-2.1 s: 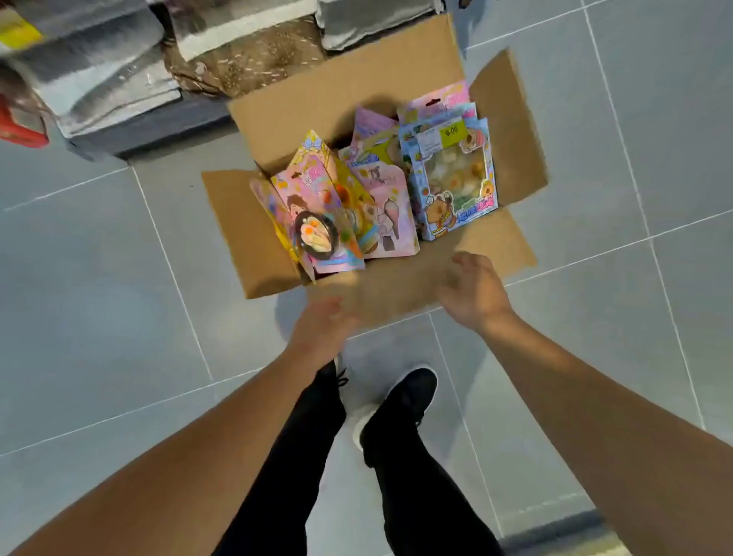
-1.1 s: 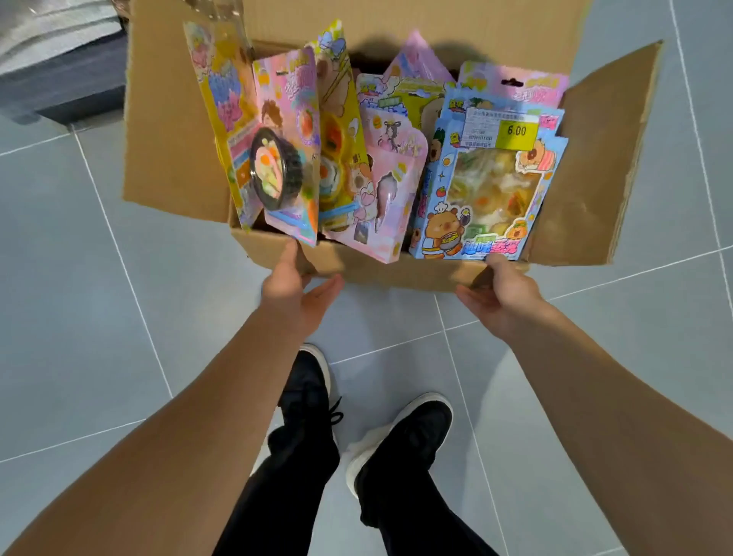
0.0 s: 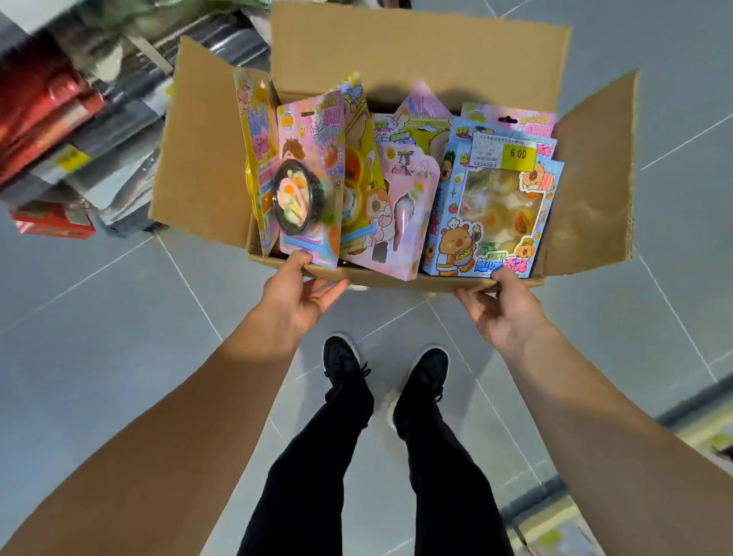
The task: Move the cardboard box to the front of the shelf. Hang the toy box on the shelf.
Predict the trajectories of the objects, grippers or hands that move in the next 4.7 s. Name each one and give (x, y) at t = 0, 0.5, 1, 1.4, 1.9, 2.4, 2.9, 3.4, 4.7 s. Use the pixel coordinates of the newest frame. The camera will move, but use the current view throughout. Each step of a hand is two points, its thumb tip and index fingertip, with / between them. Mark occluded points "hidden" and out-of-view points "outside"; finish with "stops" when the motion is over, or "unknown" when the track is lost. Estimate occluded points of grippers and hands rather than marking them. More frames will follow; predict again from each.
open cardboard box: (399, 172) outside hidden hidden hidden outside outside outside outside
blue toy box with price tag: (495, 206) (495, 206) (495, 206) (495, 206) (495, 206) (495, 206) (495, 206) (495, 206) outside
left hand: (318, 257)/(322, 260) (453, 230)/(459, 244) outside outside outside outside outside outside outside
right hand: (480, 274)/(477, 273) outside outside outside outside outside outside outside outside

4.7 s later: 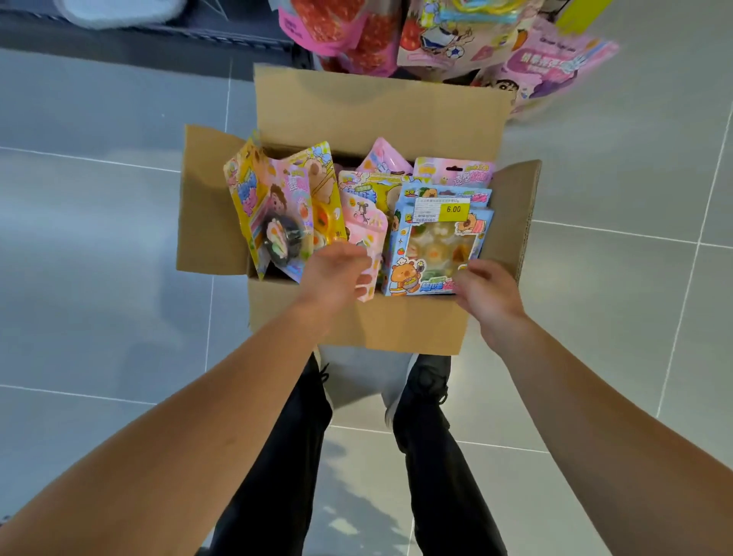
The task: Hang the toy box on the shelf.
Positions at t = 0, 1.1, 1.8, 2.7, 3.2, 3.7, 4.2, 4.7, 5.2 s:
blue toy box with price tag: (438, 244) (464, 206) hidden hidden hidden hidden hidden hidden hidden
left hand: (368, 263)/(369, 256) (381, 145)/(368, 115) unknown
right hand: (449, 270)/(460, 263) (562, 157)/(547, 144) unknown

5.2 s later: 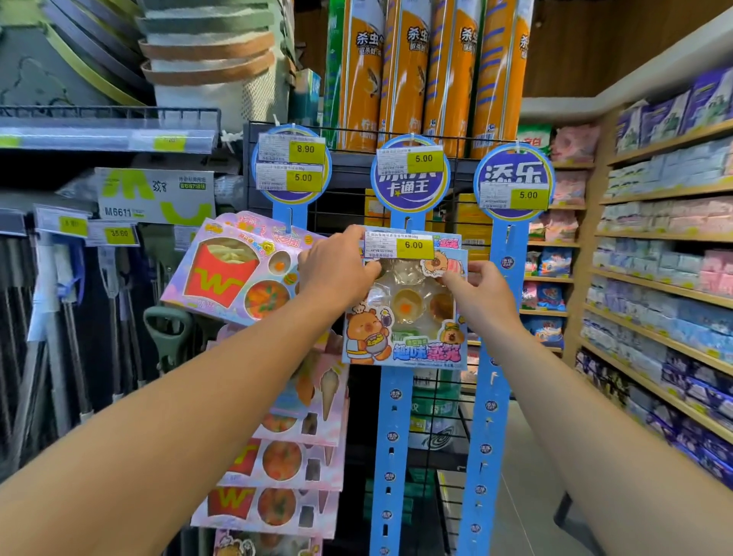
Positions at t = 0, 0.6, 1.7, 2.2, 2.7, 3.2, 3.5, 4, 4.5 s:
blue toy box with price tag: (407, 300) (417, 288) (409, 296) (407, 302) (408, 296) (408, 296) (408, 296) hidden hidden
left hand: (377, 257)/(366, 233) (375, 257)/(374, 225) (363, 246)/(367, 230) (372, 272)/(363, 231) (385, 346)/(379, 312) (306, 524)/(311, 479) outside outside outside
right hand: (447, 264)/(460, 263) (455, 279)/(463, 268) (453, 271)/(465, 255) (444, 289)/(462, 276) (437, 354)/(467, 332) (341, 546)/(374, 501) outside outside outside

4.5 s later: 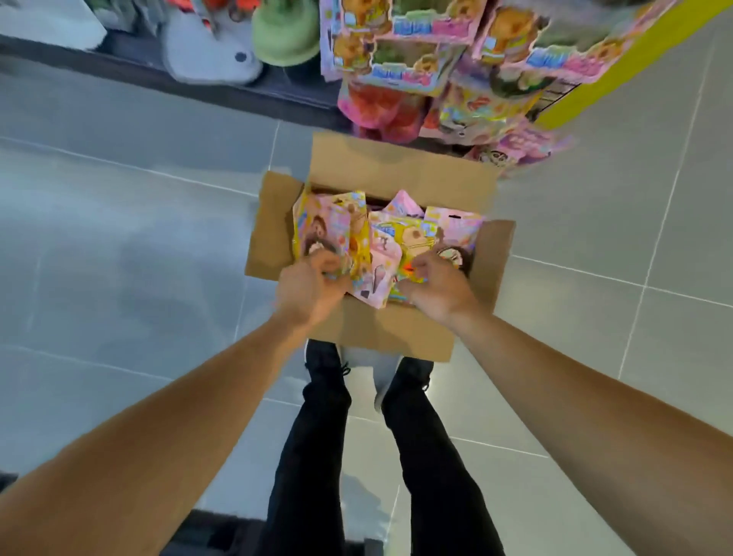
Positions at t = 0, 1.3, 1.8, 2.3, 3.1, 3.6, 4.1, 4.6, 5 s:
yellow paw-plate toy pack: (302, 224) (249, 224) (381, 208) (495, 214) outside hidden hidden hidden hidden
left hand: (350, 280)/(343, 269) (263, 247)/(268, 243) (365, 215)/(354, 228) (464, 236)/(461, 223) outside unknown
right hand: (399, 282)/(410, 264) (286, 296)/(285, 236) (390, 253)/(392, 243) (517, 274)/(509, 255) outside unknown

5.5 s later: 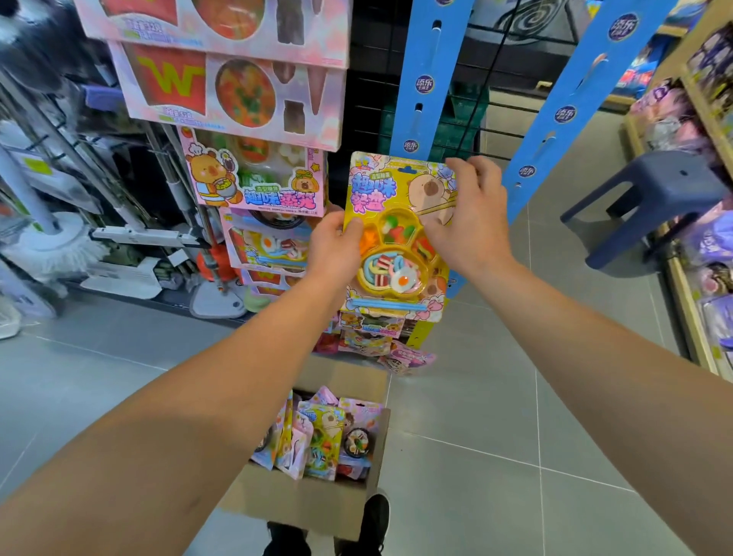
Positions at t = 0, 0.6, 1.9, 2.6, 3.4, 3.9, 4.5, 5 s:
yellow paw-plate toy pack: (399, 235) (391, 254) (394, 237) (392, 231) (385, 275) stops
pink noodle-bowl toy pack: (269, 438) (269, 438) (269, 438) (269, 438) (269, 438) (269, 438) (264, 424) (272, 437)
left hand: (359, 216)/(367, 224) (358, 240)/(351, 238) (357, 240)/(348, 233) (362, 266)/(353, 235) (259, 400)/(263, 389) (241, 444)/(241, 437) (243, 429)/(243, 422) (254, 432)/(258, 430)
right hand: (432, 215)/(450, 161) (414, 254)/(447, 205) (418, 247)/(446, 200) (411, 258)/(440, 207) (297, 425)/(315, 399) (272, 447)/(285, 432) (277, 422)/(284, 420) (296, 428)/(290, 432)

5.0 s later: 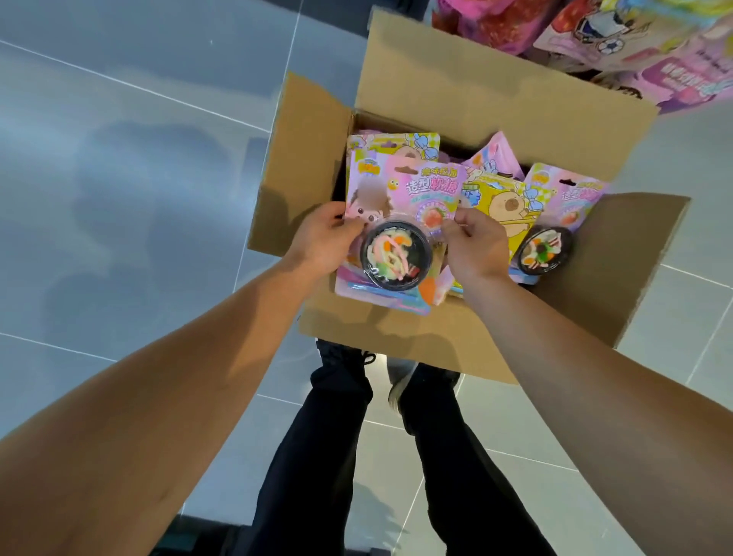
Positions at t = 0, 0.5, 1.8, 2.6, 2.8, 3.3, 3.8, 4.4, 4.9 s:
pink noodle-bowl toy pack: (397, 235) (456, 251) hidden hidden hidden hidden hidden hidden hidden
left hand: (361, 223)/(367, 220) (449, 265)/(420, 237) unknown
right hand: (448, 222)/(445, 231) (490, 258)/(501, 225) unknown

